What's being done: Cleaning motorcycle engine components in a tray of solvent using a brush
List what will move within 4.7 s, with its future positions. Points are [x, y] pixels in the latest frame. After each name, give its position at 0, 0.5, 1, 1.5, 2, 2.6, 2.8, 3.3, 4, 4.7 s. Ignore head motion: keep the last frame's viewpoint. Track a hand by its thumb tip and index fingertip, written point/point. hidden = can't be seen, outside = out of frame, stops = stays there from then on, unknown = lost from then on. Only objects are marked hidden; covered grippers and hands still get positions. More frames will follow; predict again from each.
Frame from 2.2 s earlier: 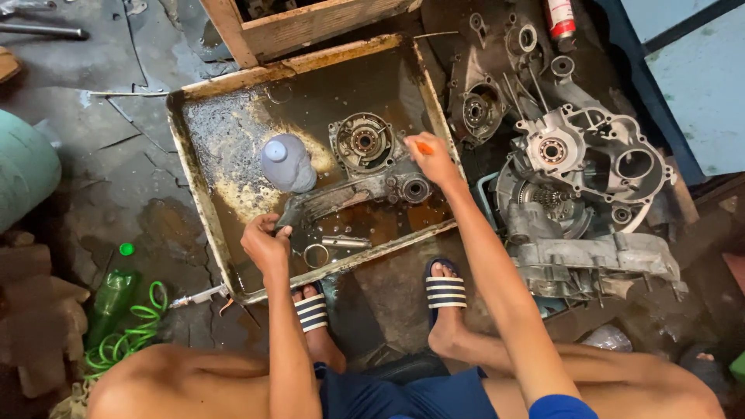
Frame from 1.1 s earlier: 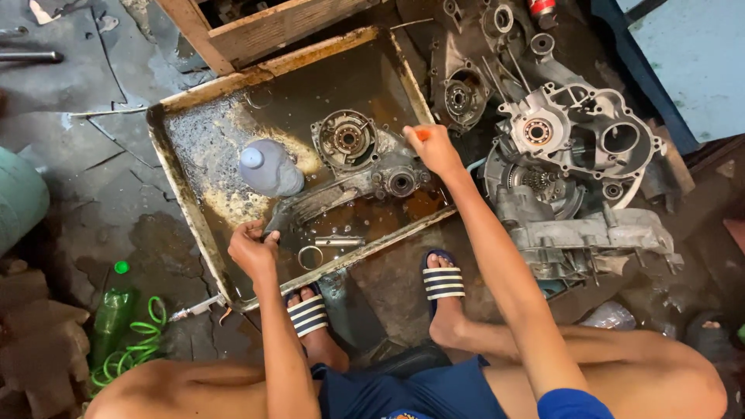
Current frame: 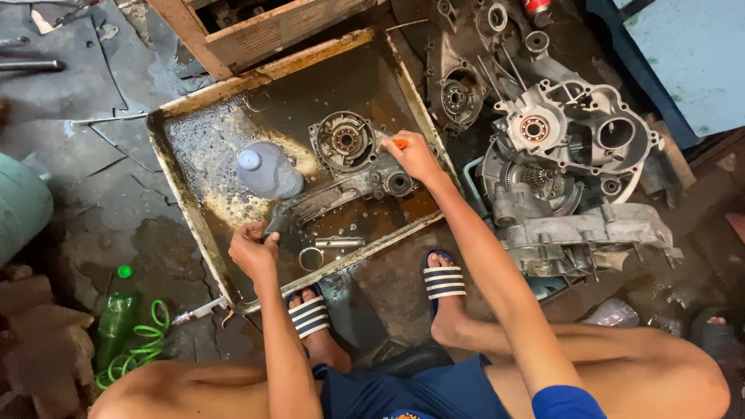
orange-handled paintbrush: [390, 141] [352, 176] [339, 174] [334, 213] [359, 237] [332, 224] [341, 199] [309, 190] [303, 201] [289, 204]
right hand: [385, 144]/[385, 150] [355, 179]/[362, 179] [331, 176]/[341, 190] [323, 213]/[332, 220] [351, 229]/[348, 226] [320, 215]/[315, 212] [338, 190]/[333, 200] [301, 188]/[298, 195] [295, 194]/[291, 199] [278, 200]/[277, 211]

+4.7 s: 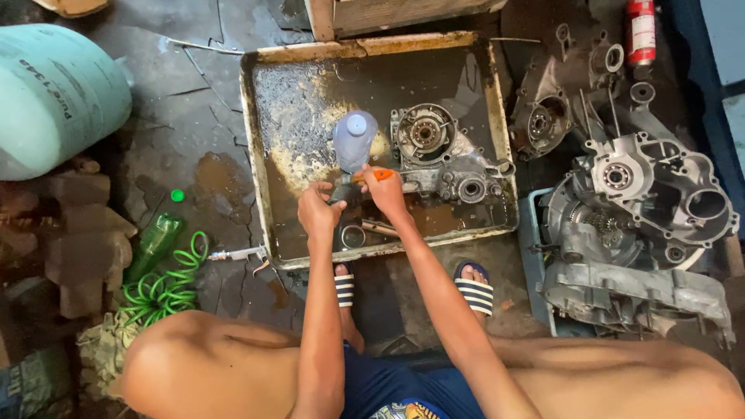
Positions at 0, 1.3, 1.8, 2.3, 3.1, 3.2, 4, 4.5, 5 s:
orange-handled paintbrush: [370, 176] [378, 201] [375, 179] [377, 174] [388, 203] stops
left hand: [343, 205]/[329, 190] [342, 205]/[329, 189] [343, 203]/[326, 187] [344, 205]/[305, 181] [343, 206]/[313, 188] [344, 206]/[314, 188] [340, 209]/[318, 193] stops
right hand: [361, 168]/[356, 179] [383, 192]/[369, 193] [376, 163]/[362, 178] [375, 161]/[364, 174] [391, 196]/[378, 196] [385, 198]/[373, 200] [397, 206]/[382, 206] [396, 201]/[383, 203] [386, 196]/[383, 200]

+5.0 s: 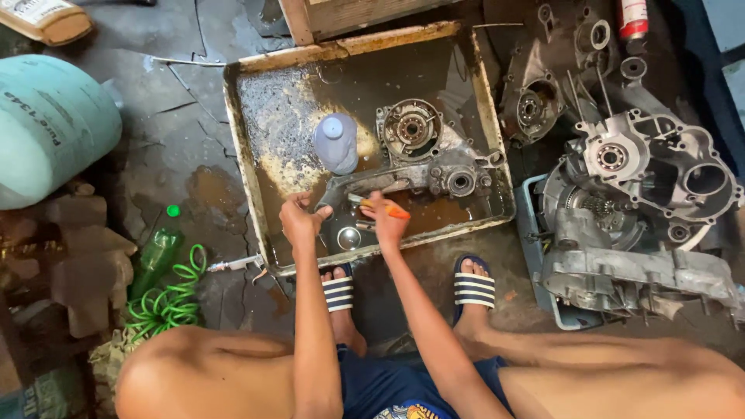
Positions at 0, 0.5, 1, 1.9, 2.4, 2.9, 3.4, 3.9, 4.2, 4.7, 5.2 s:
orange-handled paintbrush: [380, 206] [375, 208] [375, 210] [397, 204] [391, 207] [395, 210] [390, 211] [397, 212] [378, 216] [379, 215] [369, 209]
right hand: [373, 195]/[370, 199] [369, 204]/[368, 203] [370, 203]/[367, 208] [388, 193]/[386, 196] [381, 196]/[379, 199] [390, 201]/[388, 203] [385, 200]/[385, 203] [391, 201]/[389, 203] [372, 208]/[370, 209] [377, 209]/[375, 207] [368, 203]/[363, 202]

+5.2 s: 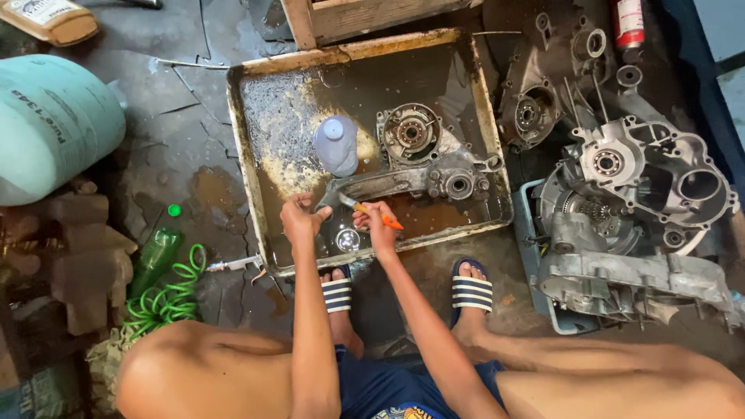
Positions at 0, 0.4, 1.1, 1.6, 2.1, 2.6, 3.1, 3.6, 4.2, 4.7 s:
orange-handled paintbrush: [370, 212] [367, 215] [368, 228] [430, 238] [431, 219] [431, 216] [430, 217] [425, 223] [433, 221] [432, 218]
right hand: [369, 205]/[364, 204] [367, 208]/[361, 209] [369, 222]/[363, 221] [426, 230]/[431, 225] [431, 210]/[432, 206] [431, 208]/[433, 204] [427, 211]/[429, 206] [423, 212]/[423, 208] [432, 208]/[433, 204] [433, 209]/[431, 206]

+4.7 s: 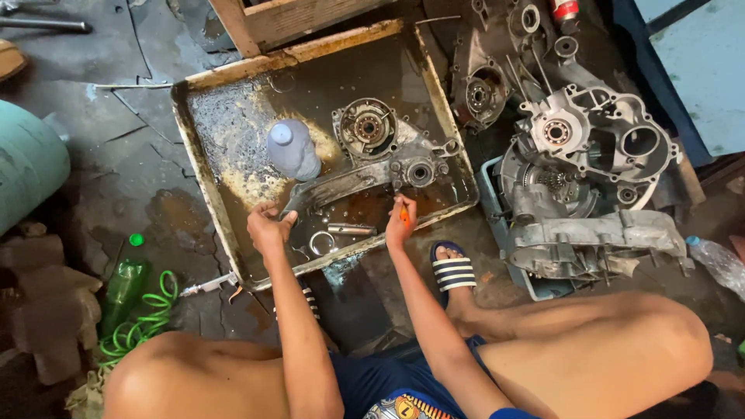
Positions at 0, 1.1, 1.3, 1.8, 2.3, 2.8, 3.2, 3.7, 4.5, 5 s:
orange-handled paintbrush: [402, 208] [401, 211] [403, 213] [408, 218] [440, 214] [450, 211] [429, 217] [446, 215] [458, 207] [451, 208]
right hand: [401, 199]/[399, 197] [396, 200]/[398, 197] [397, 201]/[399, 199] [400, 207]/[401, 204] [435, 200]/[434, 199] [449, 198]/[445, 199] [424, 210]/[423, 209] [443, 204]/[439, 201] [461, 199]/[454, 195] [451, 200]/[448, 196]

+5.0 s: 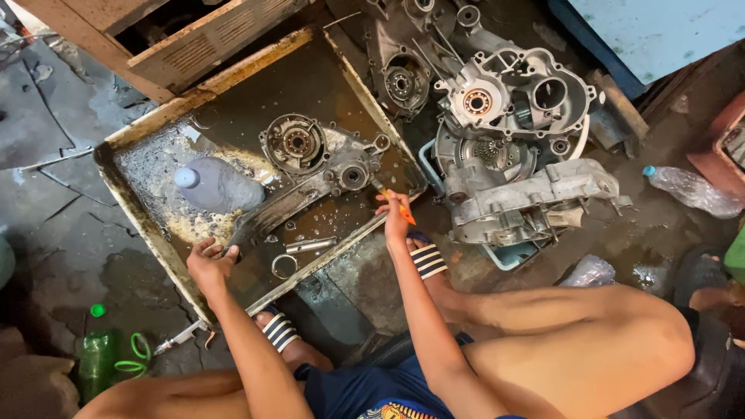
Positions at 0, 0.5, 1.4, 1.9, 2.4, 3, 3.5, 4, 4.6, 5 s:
orange-handled paintbrush: [395, 203] [389, 206] [386, 206] [386, 207] [353, 227] [370, 218] [373, 200] [371, 206] [368, 192] [372, 186]
left hand: [237, 249]/[213, 244] [234, 251]/[215, 246] [236, 245]/[222, 243] [237, 238]/[218, 248] [213, 231]/[214, 246] [216, 224]/[214, 228] [233, 222]/[230, 226] stops
right hand: [392, 194]/[388, 191] [388, 198]/[383, 196] [384, 197]/[380, 194] [383, 197]/[379, 194] [348, 223]/[349, 222] [369, 211]/[363, 210] [367, 186]/[364, 187] [364, 190]/[361, 194] [358, 187]/[355, 188] [368, 183]/[360, 184]

